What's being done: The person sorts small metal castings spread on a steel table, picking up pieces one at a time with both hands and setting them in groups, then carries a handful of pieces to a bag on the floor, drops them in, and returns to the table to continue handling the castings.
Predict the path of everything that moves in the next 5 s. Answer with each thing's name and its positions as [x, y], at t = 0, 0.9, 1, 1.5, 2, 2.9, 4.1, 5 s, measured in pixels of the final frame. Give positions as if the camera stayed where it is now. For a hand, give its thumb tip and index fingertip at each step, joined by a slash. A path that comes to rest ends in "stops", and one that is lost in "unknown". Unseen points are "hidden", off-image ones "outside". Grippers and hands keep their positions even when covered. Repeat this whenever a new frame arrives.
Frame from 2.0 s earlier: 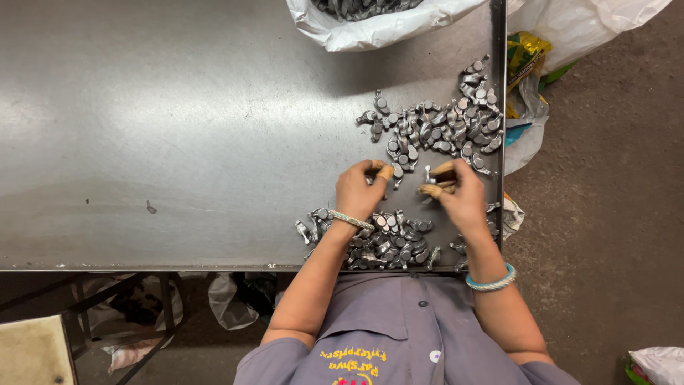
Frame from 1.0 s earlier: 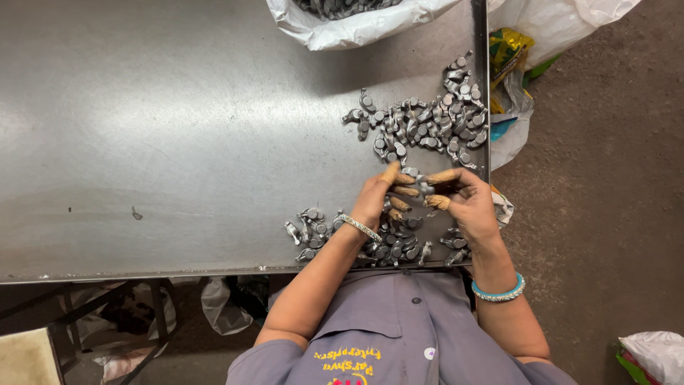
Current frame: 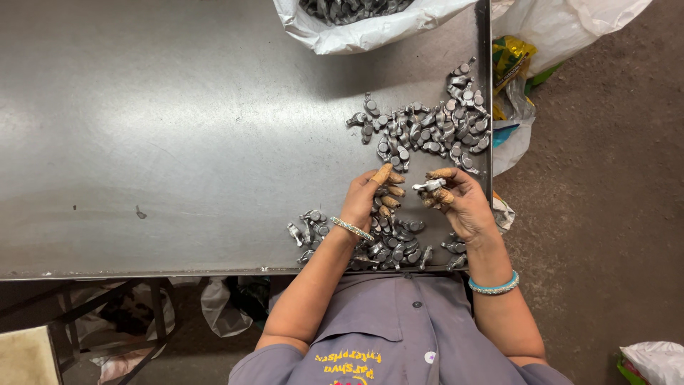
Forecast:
small metal casting: hidden [402, 150] [417, 156] [421, 175] hidden hidden hidden hidden
handful of metal castings: [379, 195] [378, 184] [384, 184] [385, 193] [364, 186] [386, 197] [358, 86] hidden
left hand: [385, 169]/[398, 179] [380, 170]/[381, 152] [384, 169]/[384, 151] [382, 163]/[399, 168] [362, 155]/[381, 161] [385, 168]/[402, 174] [332, 54]/[354, 48] [375, 163]/[381, 132]
right hand: [440, 191]/[436, 176] [399, 153]/[407, 136] [420, 157]/[421, 139] [432, 175]/[424, 158] [414, 183]/[417, 160] [435, 181]/[426, 175] [442, 117]/[433, 102] [423, 186]/[424, 171]

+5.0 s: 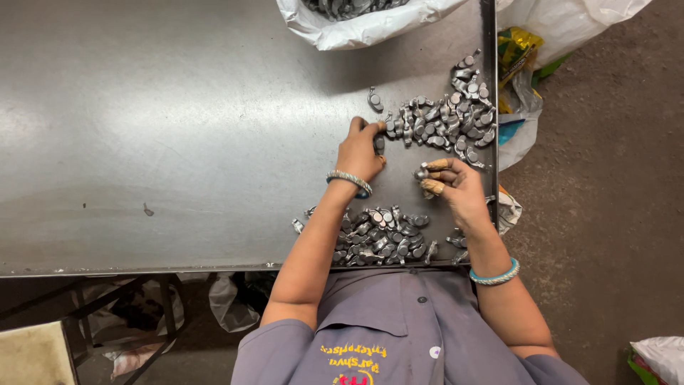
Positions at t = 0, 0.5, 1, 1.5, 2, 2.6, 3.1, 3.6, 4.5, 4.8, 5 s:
small metal casting: [422, 173] [423, 173] [414, 189] hidden hidden hidden hidden hidden hidden hidden hidden
small metal casting: hidden hidden hidden [421, 176] [432, 182] [371, 194] hidden hidden hidden hidden hidden
small metal casting: hidden hidden hidden hidden hidden hidden hidden [415, 173] [441, 185] [430, 194] [427, 197]
left hand: [380, 159]/[385, 127] [407, 172]/[409, 155] [399, 183]/[398, 178] [350, 191]/[343, 189] [380, 180]/[379, 177] [372, 163]/[384, 173] [381, 144]/[384, 144] [399, 116]/[390, 98] [411, 179]/[411, 170] [417, 187]/[421, 184] [415, 191]/[420, 186]
right hand: [428, 181]/[429, 166] [436, 182]/[432, 165] [434, 188]/[434, 175] [418, 184]/[431, 165] [442, 183]/[432, 172] [426, 165]/[427, 151] [399, 154]/[395, 129] [414, 184]/[418, 167] [456, 189]/[444, 179] [438, 202]/[446, 177] [435, 207]/[450, 180]

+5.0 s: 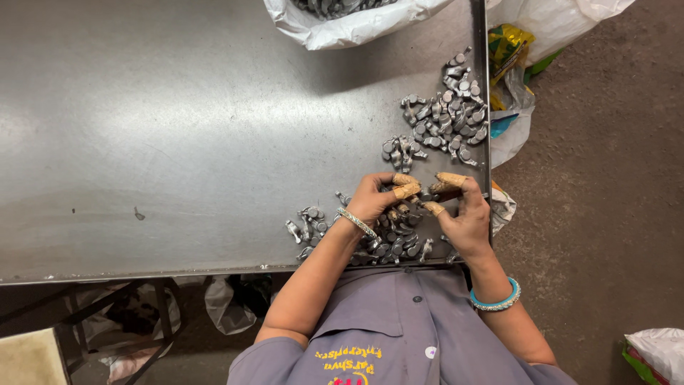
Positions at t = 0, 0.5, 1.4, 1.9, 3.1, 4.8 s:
handful of metal castings: hidden [371, 178] [395, 185] [370, 183] [373, 179] hidden
left hand: [409, 190]/[414, 185] [364, 165]/[374, 162] [380, 151]/[399, 169] [362, 148]/[380, 166] [374, 156]/[382, 150] outside
right hand: [429, 206]/[444, 178] [410, 184]/[421, 154] [425, 171]/[418, 158] [421, 178]/[424, 162] [424, 167]/[423, 149] [379, 127]/[401, 100]

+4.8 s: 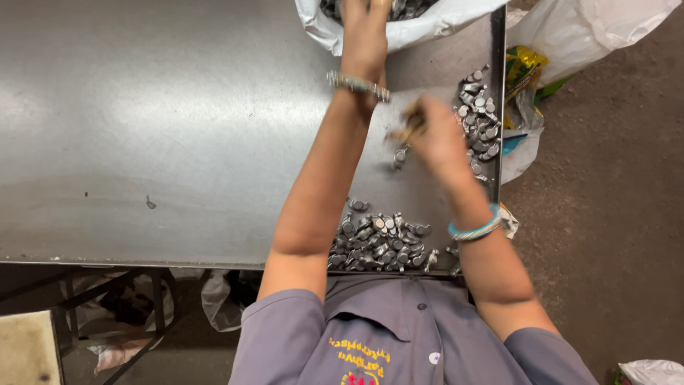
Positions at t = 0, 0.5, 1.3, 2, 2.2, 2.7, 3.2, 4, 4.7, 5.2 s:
small metal casting: [401, 157] [433, 175] hidden hidden hidden hidden hidden hidden hidden hidden
small metal casting: hidden hidden hidden hidden hidden hidden [434, 170] [445, 188] hidden hidden
small metal casting: hidden hidden hidden hidden hidden hidden hidden hidden [429, 171] [441, 185]
handful of metal castings: hidden hidden hidden hidden hidden hidden [381, 199] [389, 203] [386, 194] [398, 204]
left hand: outside [407, 155]/[402, 136] [427, 128]/[421, 118] [431, 149]/[434, 128] [424, 164]/[424, 144] [412, 174]/[421, 177] [386, 166]/[400, 183] [397, 172]/[411, 184] [398, 175]/[398, 159] [412, 183]/[418, 175]
right hand: [391, 136]/[415, 112] [443, 175]/[438, 162] [441, 173]/[441, 151] [424, 195]/[448, 176] [432, 191]/[445, 180] [456, 191]/[447, 182] [436, 178]/[437, 160] [455, 189]/[442, 181] [428, 178]/[438, 162] [454, 187]/[445, 180]

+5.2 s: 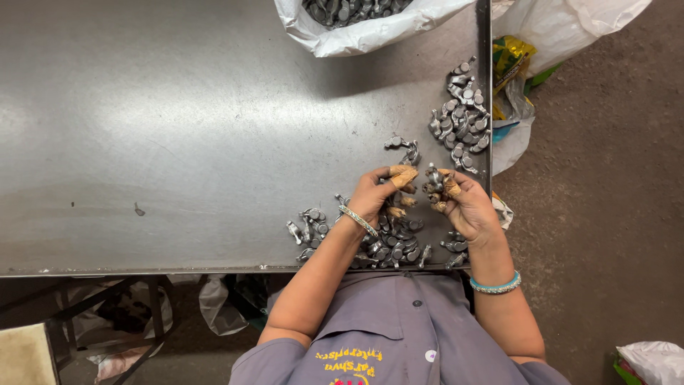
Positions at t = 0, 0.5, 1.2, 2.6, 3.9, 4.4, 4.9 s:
small metal casting: hidden [415, 159] [434, 170] hidden hidden hidden hidden
handful of metal castings: [392, 200] [380, 194] [385, 194] outside hidden hidden hidden
small metal casting: [397, 142] [397, 142] [397, 142] [397, 142] [388, 188] hidden hidden
small metal casting: hidden hidden hidden hidden hidden [448, 156] [434, 169]
left hand: [405, 178]/[411, 170] [383, 165]/[396, 163] [390, 169]/[401, 166] outside [385, 170]/[388, 167] [441, 139]/[441, 110] [416, 152]/[417, 138]
right hand: [447, 180]/[438, 173] [417, 177]/[419, 150] [450, 177]/[438, 160] [422, 69]/[429, 46] [406, 196]/[403, 185] [447, 168]/[455, 148] [444, 172]/[436, 160]

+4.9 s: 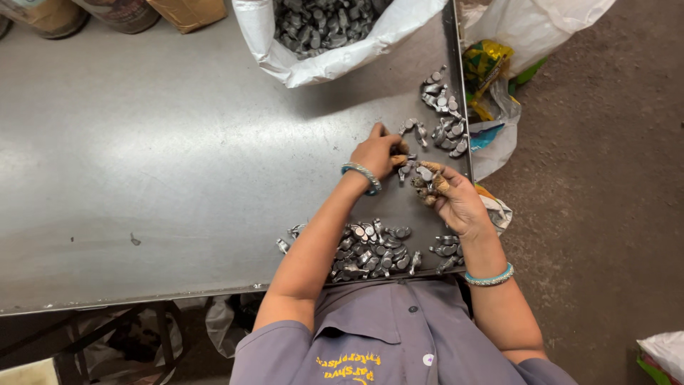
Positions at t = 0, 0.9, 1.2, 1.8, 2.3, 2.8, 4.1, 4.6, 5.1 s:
small metal casting: hidden [414, 193] [418, 186] [400, 187] hidden hidden hidden hidden hidden
small metal casting: hidden [404, 165] [404, 165] [404, 165] [423, 171] [394, 196] hidden hidden hidden
handful of metal castings: hidden [351, 204] [359, 205] [377, 204] [370, 202] [387, 207] [369, 202] [332, 12] hidden
small metal casting: [410, 125] [410, 125] [410, 125] [410, 125] [410, 125] [410, 125] [410, 125] [410, 125] [405, 150]
left hand: [405, 159]/[405, 147] [347, 163]/[370, 184] [355, 166]/[377, 187] [368, 169]/[385, 182] [359, 166]/[377, 181] [377, 173]/[398, 181] [362, 178]/[377, 180] [350, 18]/outside [398, 157]/[392, 138]
right hand: [434, 178]/[426, 166] [421, 200]/[420, 181] [428, 192]/[425, 177] [402, 179]/[414, 158] [428, 177]/[428, 162] [419, 181]/[411, 161] [400, 159]/[401, 148] [430, 80]/[442, 57] [417, 154]/[421, 136]

